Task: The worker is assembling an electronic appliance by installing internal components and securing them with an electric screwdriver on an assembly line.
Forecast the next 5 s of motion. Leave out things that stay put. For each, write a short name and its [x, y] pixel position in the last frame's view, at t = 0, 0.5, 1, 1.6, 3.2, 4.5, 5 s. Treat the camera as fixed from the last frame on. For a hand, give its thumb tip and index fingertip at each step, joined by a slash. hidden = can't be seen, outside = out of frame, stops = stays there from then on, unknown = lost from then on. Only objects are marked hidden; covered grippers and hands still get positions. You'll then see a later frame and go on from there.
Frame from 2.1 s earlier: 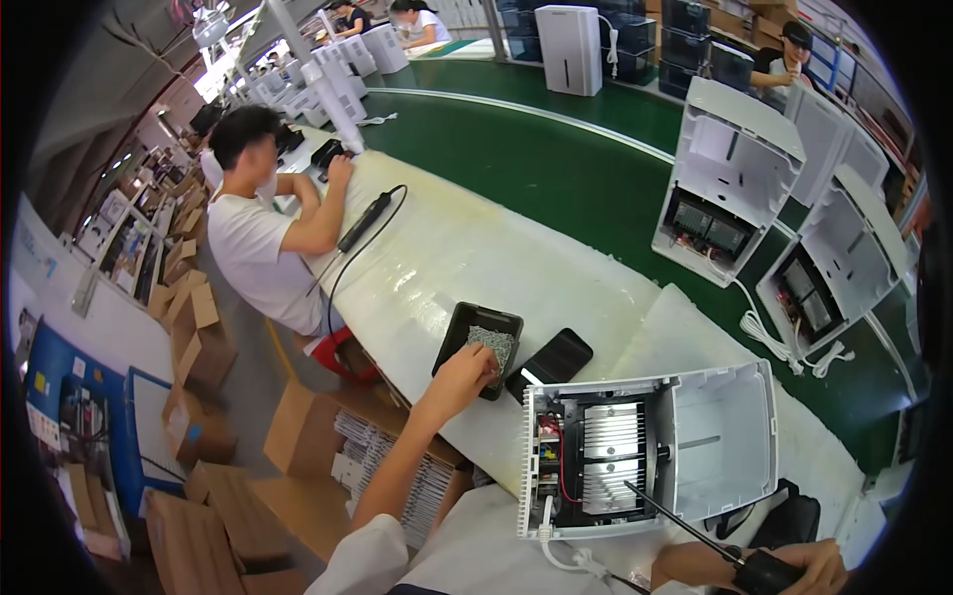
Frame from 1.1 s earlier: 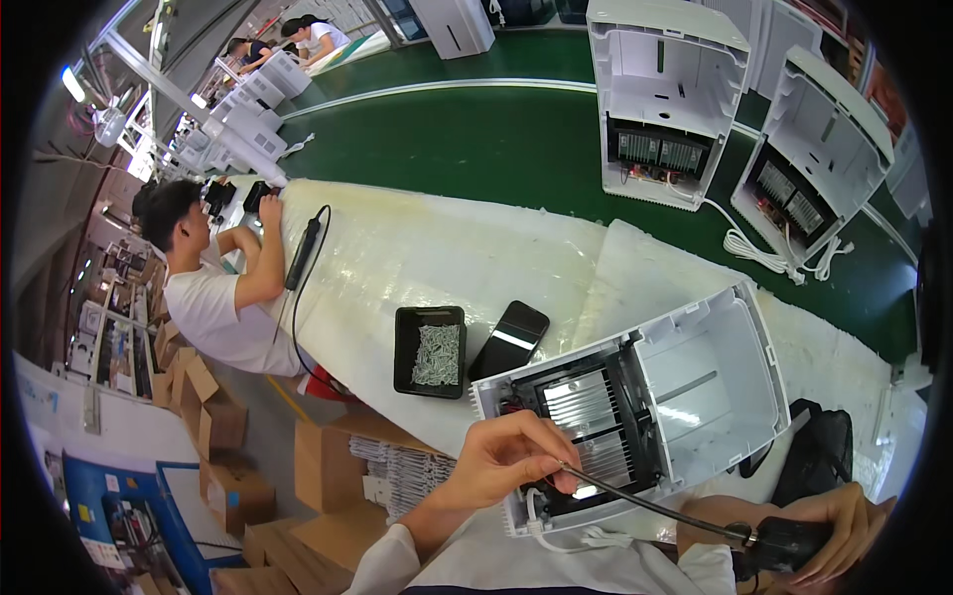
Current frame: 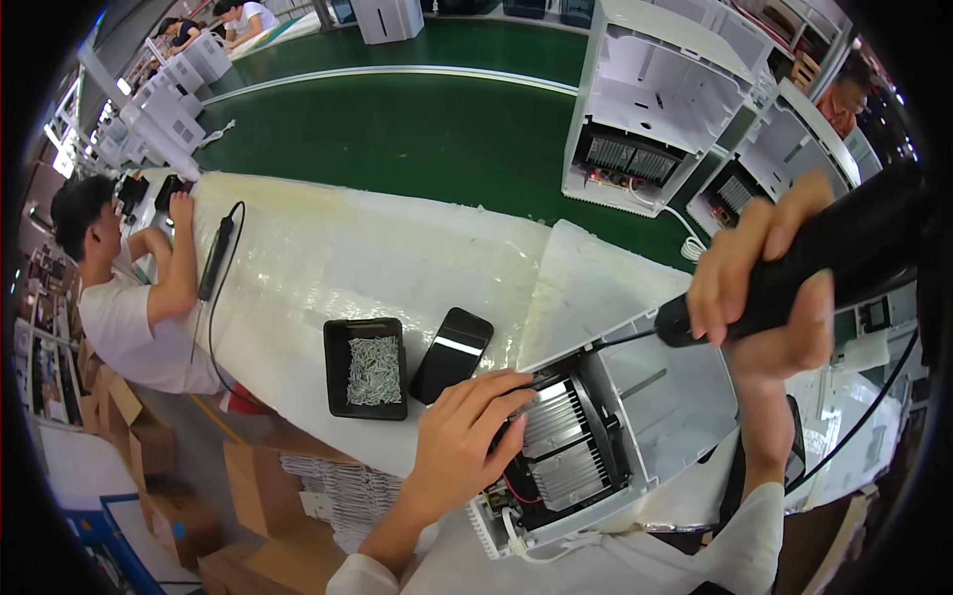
black electric screwdriver: [782, 275] [703, 278] [687, 252] [663, 228] [769, 494] hidden hidden
white appliance housing with power cord: [608, 428] [593, 423] [572, 410] [561, 401] [614, 327] stops
left hand: [516, 416]/[527, 396] [510, 418]/[521, 393] [594, 480]/[627, 428] [607, 479]/[623, 416] [369, 356]/[365, 348] [527, 452]/[522, 441] [570, 483]/[584, 438]
right hand: [825, 294]/[778, 236] [688, 309]/[679, 258] [675, 282]/[661, 244] [642, 261]/[620, 236] [817, 574]/[830, 532] unknown

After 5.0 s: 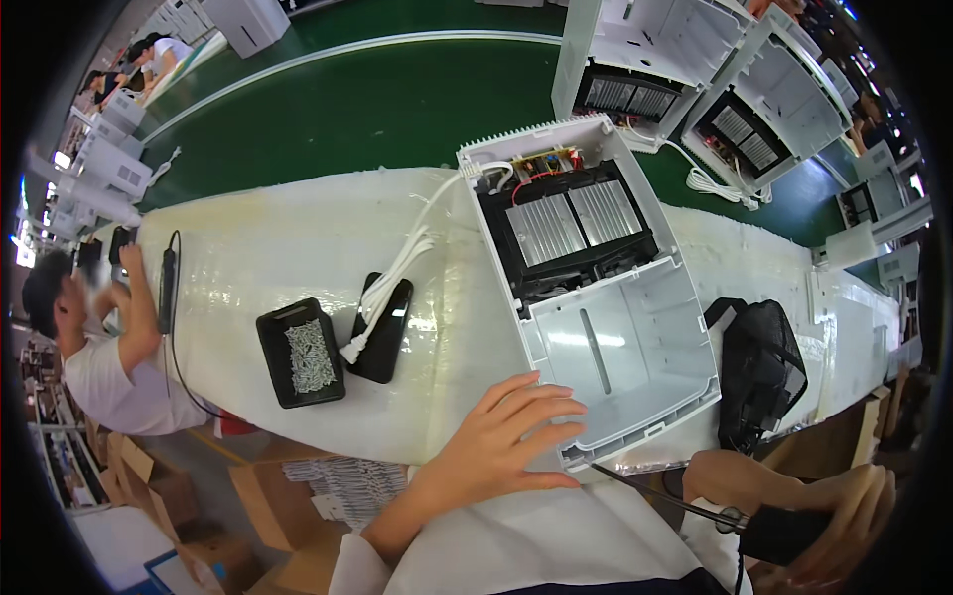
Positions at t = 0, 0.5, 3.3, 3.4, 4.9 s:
black electric screwdriver: hidden [687, 524] [790, 449] [792, 451] [822, 535]
white appliance housing with power cord: [591, 286] [590, 289] [572, 284] [572, 284] [548, 289]
left hand: [574, 480]/[581, 430] [575, 472]/[571, 443] [496, 422]/[493, 416] [496, 418]/[492, 412] [542, 468]/[557, 433]

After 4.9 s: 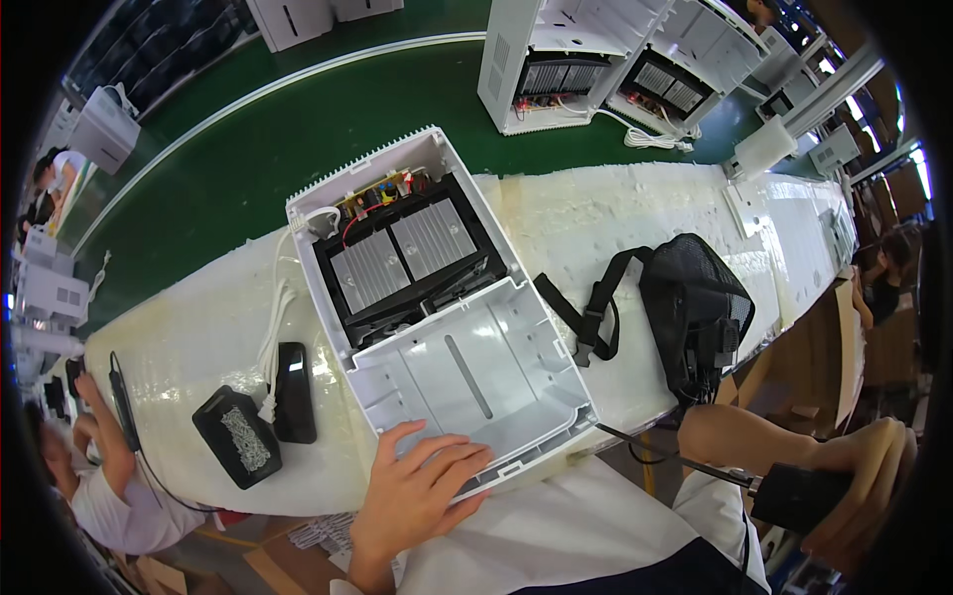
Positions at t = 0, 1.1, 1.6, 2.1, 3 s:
black electric screwdriver: [812, 500] [744, 507] [743, 497] [728, 511] [804, 432]
white appliance housing with power cord: [439, 315] [467, 307] [469, 311] [466, 302] [473, 143]
left hand: [484, 491]/[486, 457] [495, 485]/[504, 454] [490, 485]/[499, 453] [486, 476]/[494, 452] [519, 57]/[476, 81]

